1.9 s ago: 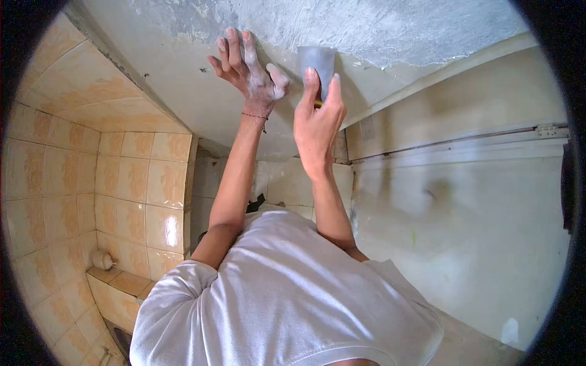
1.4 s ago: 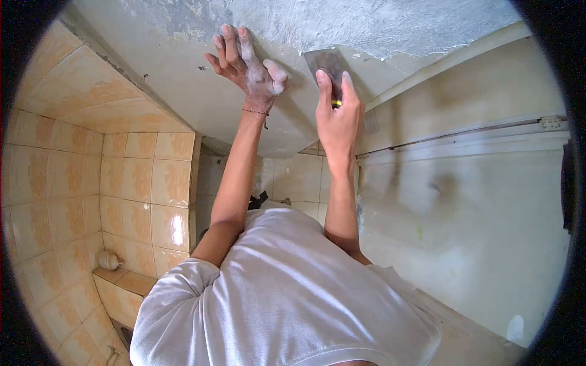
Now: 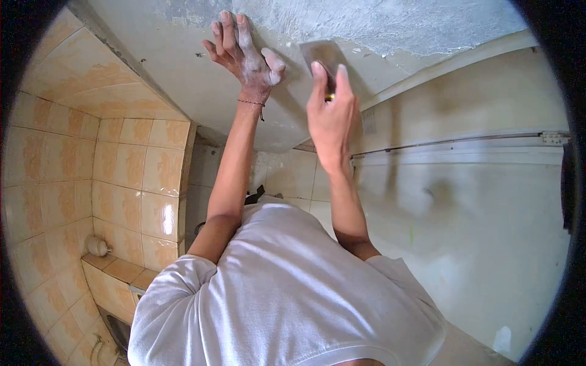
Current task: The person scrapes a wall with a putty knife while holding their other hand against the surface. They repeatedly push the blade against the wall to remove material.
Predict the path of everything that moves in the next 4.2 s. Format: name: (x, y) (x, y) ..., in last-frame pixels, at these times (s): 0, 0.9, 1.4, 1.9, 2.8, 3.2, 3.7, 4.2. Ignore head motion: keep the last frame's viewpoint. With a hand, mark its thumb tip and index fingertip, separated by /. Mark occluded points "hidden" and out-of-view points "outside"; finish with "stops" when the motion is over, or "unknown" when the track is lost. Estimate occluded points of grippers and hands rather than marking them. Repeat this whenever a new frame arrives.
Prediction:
putty knife with grey and yellow handle: (328, 81) (332, 87) (314, 77) (322, 79) (315, 79) (314, 78) (317, 82) (318, 84)
left hand: (276, 52)/(240, 15) (273, 52)/(237, 15) (276, 54)/(237, 16) (274, 52)/(239, 16) (286, 61)/(240, 16) (280, 51)/(239, 14) stops
right hand: (320, 66)/(326, 78) (323, 75)/(330, 81) (307, 66)/(313, 76) (314, 65)/(321, 69) (307, 69)/(315, 78) (307, 65)/(315, 71) (308, 67)/(316, 74) (312, 69)/(313, 80)

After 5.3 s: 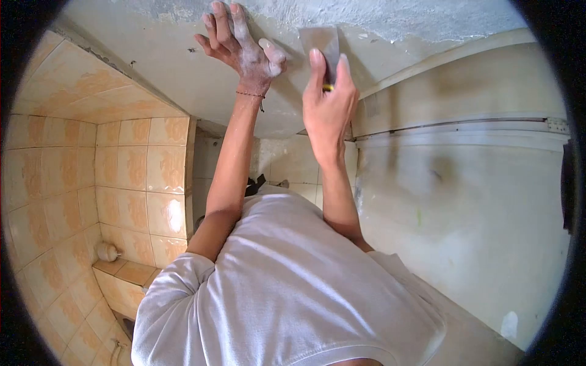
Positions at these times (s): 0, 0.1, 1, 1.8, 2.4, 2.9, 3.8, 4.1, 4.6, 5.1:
putty knife with grey and yellow handle: (326, 71) (325, 72) (317, 66) (325, 66) (330, 67) (318, 55) (335, 97) (334, 87) (335, 67) (302, 46)
right hand: (313, 54)/(319, 64) (316, 53)/(320, 61) (306, 50)/(311, 57) (311, 49)/(320, 56) (316, 49)/(323, 61) (313, 45)/(323, 45) (330, 94)/(328, 91) (329, 82)/(323, 88) (323, 61)/(329, 62) (291, 42)/(304, 51)

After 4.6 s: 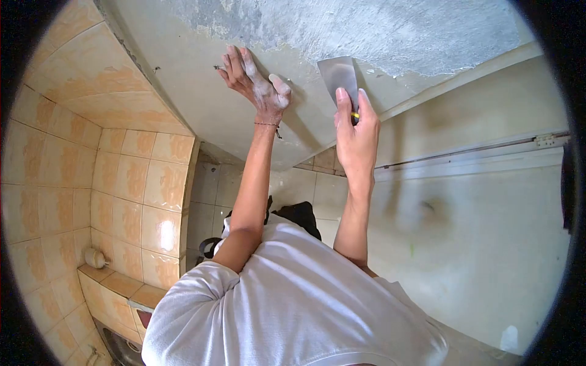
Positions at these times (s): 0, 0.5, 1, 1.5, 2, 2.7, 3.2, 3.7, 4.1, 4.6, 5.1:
putty knife with grey and yellow handle: (349, 101) (324, 80) (335, 84) (338, 92) (327, 90) (333, 90) (328, 89) (326, 86) (335, 90) (329, 83) (336, 87)
right hand: (341, 95)/(343, 96) (317, 75)/(324, 84) (326, 77)/(334, 85) (329, 82)/(336, 93) (316, 82)/(324, 91) (323, 79)/(328, 90) (320, 79)/(325, 91) (317, 77)/(322, 81) (327, 82)/(332, 87) (323, 76)/(329, 81) (328, 76)/(334, 84)

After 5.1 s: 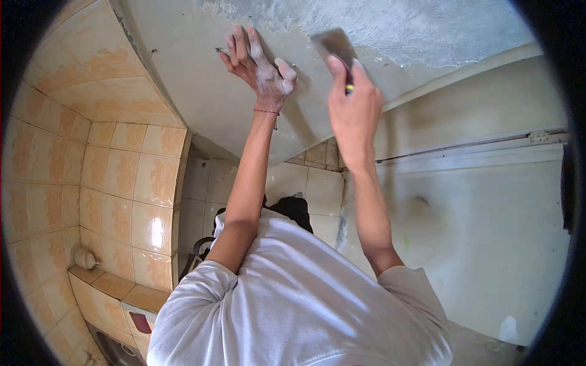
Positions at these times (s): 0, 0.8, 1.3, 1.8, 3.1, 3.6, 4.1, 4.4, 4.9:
right hand: (339, 61)/(342, 71) (337, 64)/(342, 71) (343, 65)/(344, 76) (341, 70)/(347, 78) (349, 91)/(348, 54) (349, 84)/(319, 48) (339, 80)/(315, 44) (342, 85)/(319, 46) (340, 87)/(320, 48)

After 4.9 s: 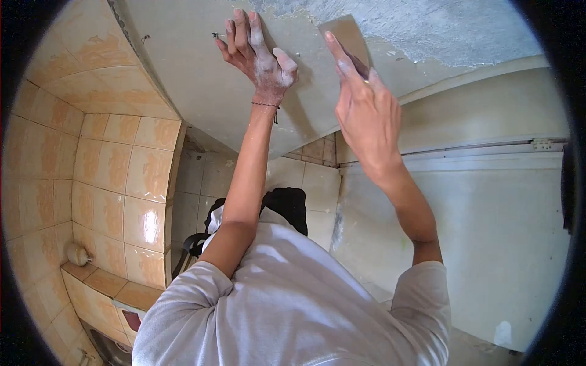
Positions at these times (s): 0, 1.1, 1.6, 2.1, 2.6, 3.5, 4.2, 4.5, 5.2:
putty knife with grey and yellow handle: (358, 62) (353, 61) (358, 66) (357, 65) (348, 85) (390, 62) (394, 28) (388, 32) (400, 33)
right hand: (348, 81)/(330, 36) (341, 81)/(325, 32) (348, 84)/(333, 35) (348, 81)/(332, 43) (344, 97)/(364, 74) (403, 101)/(428, 101) (423, 19)/(441, 33) (416, 53)/(434, 57) (429, 64)/(418, 30)

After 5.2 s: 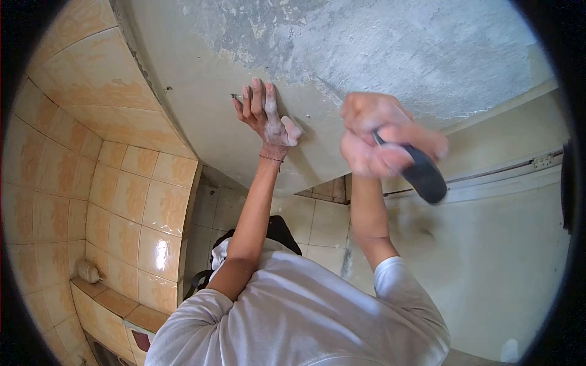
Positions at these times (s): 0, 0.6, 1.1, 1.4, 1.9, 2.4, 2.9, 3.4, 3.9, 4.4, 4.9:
putty knife with grey and yellow handle: (375, 135) (370, 145) (369, 132) (377, 126) (379, 117) (380, 133) (358, 125) (373, 123) (377, 118) (401, 130) (357, 113)
right hand: (395, 165)/(394, 124) (363, 173)/(380, 142) (389, 154)/(385, 119) (412, 154)/(399, 116) (418, 139)/(400, 108) (418, 173)/(391, 127) (378, 147)/(382, 117) (412, 149)/(399, 104) (428, 129)/(403, 97) (382, 104)/(415, 114) (369, 86)/(388, 102)

